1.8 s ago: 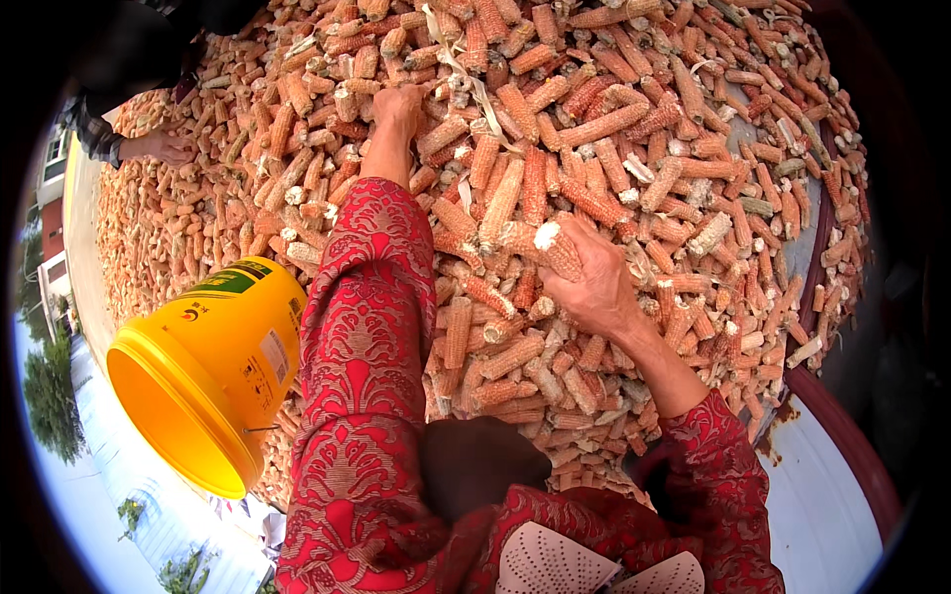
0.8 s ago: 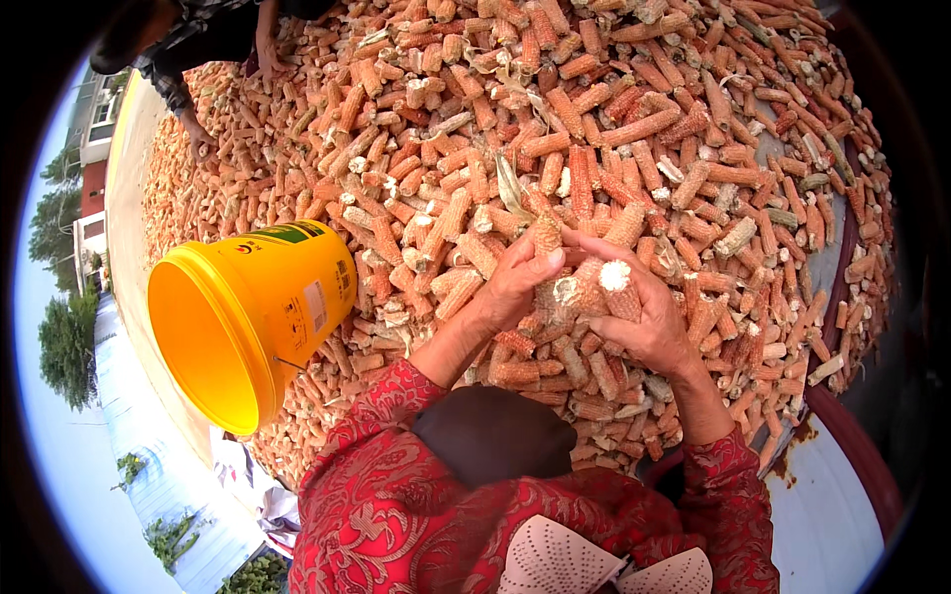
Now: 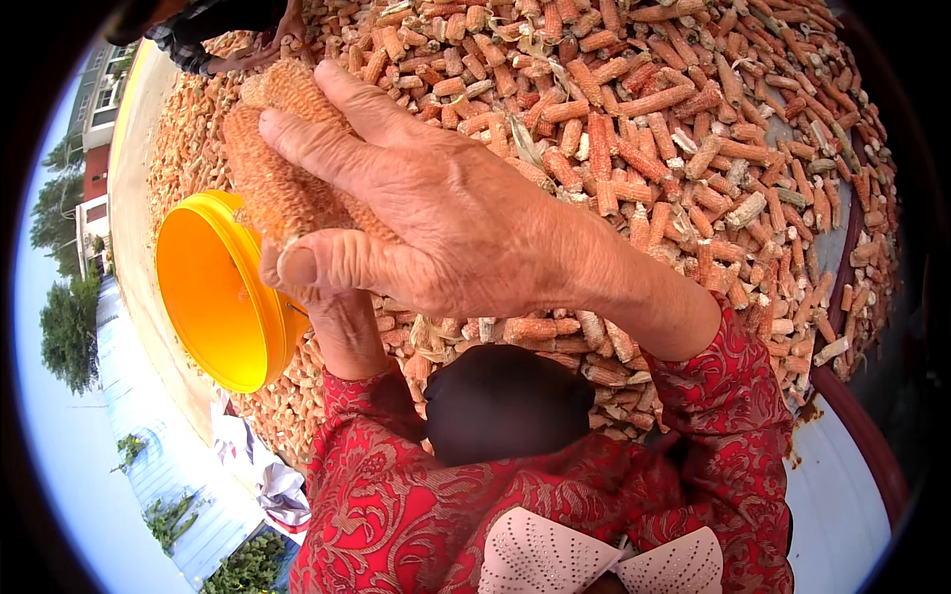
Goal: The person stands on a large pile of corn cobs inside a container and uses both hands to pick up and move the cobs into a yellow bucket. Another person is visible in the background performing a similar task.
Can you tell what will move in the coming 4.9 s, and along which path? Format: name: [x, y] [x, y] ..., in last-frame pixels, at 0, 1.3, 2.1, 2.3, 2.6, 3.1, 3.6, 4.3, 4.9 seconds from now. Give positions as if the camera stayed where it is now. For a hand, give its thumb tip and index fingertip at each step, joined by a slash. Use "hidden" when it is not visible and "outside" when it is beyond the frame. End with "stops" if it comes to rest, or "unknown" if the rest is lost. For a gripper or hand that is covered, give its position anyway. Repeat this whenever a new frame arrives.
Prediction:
bunch of corn cobs: [297, 156] [245, 312] hidden hidden hidden hidden hidden hidden hidden
bunch of pale orange corn cobs: hidden hidden [366, 178] [386, 140] [544, 78] [564, 78] [551, 102] [490, 176] [505, 173]
red corn cobs: hidden hidden [588, 139] [587, 140] [613, 154] [621, 112] [623, 148] [685, 181] [627, 164]
left hand: [249, 229]/[279, 136] [409, 197]/[385, 204] [378, 183]/[373, 175] [402, 151]/[392, 141] [558, 98]/[552, 79] [564, 104]/[550, 93] [560, 130]/[550, 97] [480, 178]/[492, 164] [482, 178]/[523, 139]
right hand: [311, 282]/[307, 153] [598, 244]/[584, 212] [597, 169]/[607, 141] [593, 167]/[601, 144] [641, 169]/[638, 155] [652, 138]/[646, 117] [646, 163]/[632, 135] [672, 217]/[685, 174] [612, 206]/[629, 149]

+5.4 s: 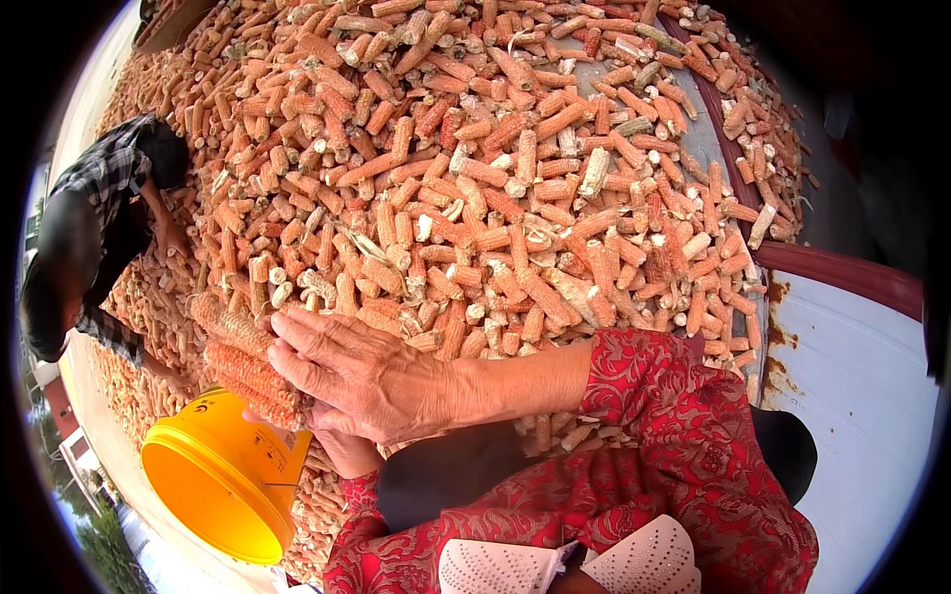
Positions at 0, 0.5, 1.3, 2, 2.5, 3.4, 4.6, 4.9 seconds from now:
bunch of pale orange corn cobs: [250, 349] [202, 505] hidden hidden hidden hidden hidden hidden
loose heap of corn cobs: hidden hidden [483, 131] [485, 147] [487, 180] [596, 371] hidden hidden
left hand: [254, 422]/[250, 330] [167, 549]/[150, 514] [387, 179]/[379, 164] [458, 160]/[419, 151] [451, 178]/[435, 163] [545, 389]/[564, 365] [533, 293]/[527, 236] [533, 297]/[526, 284]
right hand: [330, 405]/[294, 345] [557, 130]/[544, 105] [503, 77]/[523, 54] [506, 128]/[503, 110] [499, 155]/[508, 166] [636, 349]/[615, 335] [678, 166]/[690, 150] [664, 134]/[674, 122]

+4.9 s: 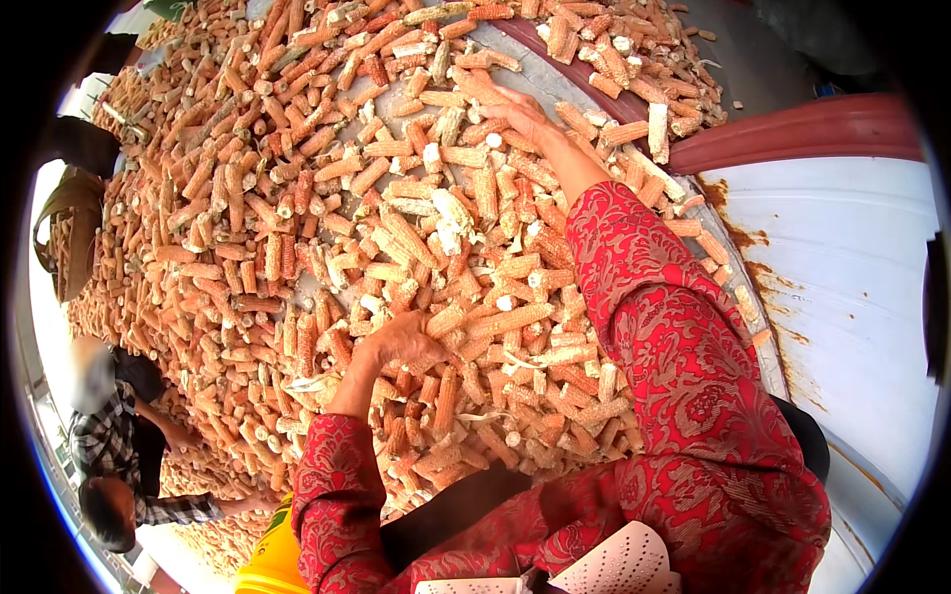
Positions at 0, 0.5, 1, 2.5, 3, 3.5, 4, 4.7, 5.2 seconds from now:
bunch of large orange corn cobs: [443, 319] [389, 325] [289, 298] [333, 279] [368, 238] [522, 481] [544, 461] [525, 475] [511, 487]
handful of reddish corn cobs: hidden hidden hidden hidden [532, 253] [501, 329] [528, 250] [475, 315] [501, 379]
left hand: [444, 358]/[437, 345] [399, 333]/[409, 322] [275, 293]/[293, 266] [285, 277]/[317, 247] [311, 230]/[355, 202] [445, 491]/[498, 454] [540, 443]/[549, 426] [519, 454]/[528, 437] [505, 473]/[521, 452]
right hand: [481, 111]/[491, 86] [422, 206]/[417, 171] [354, 288]/[334, 266] [547, 121]/[547, 111] [548, 241]/[539, 220] [527, 330]/[500, 311] [527, 269]/[531, 225] [492, 331]/[493, 290] [530, 392]/[510, 368]

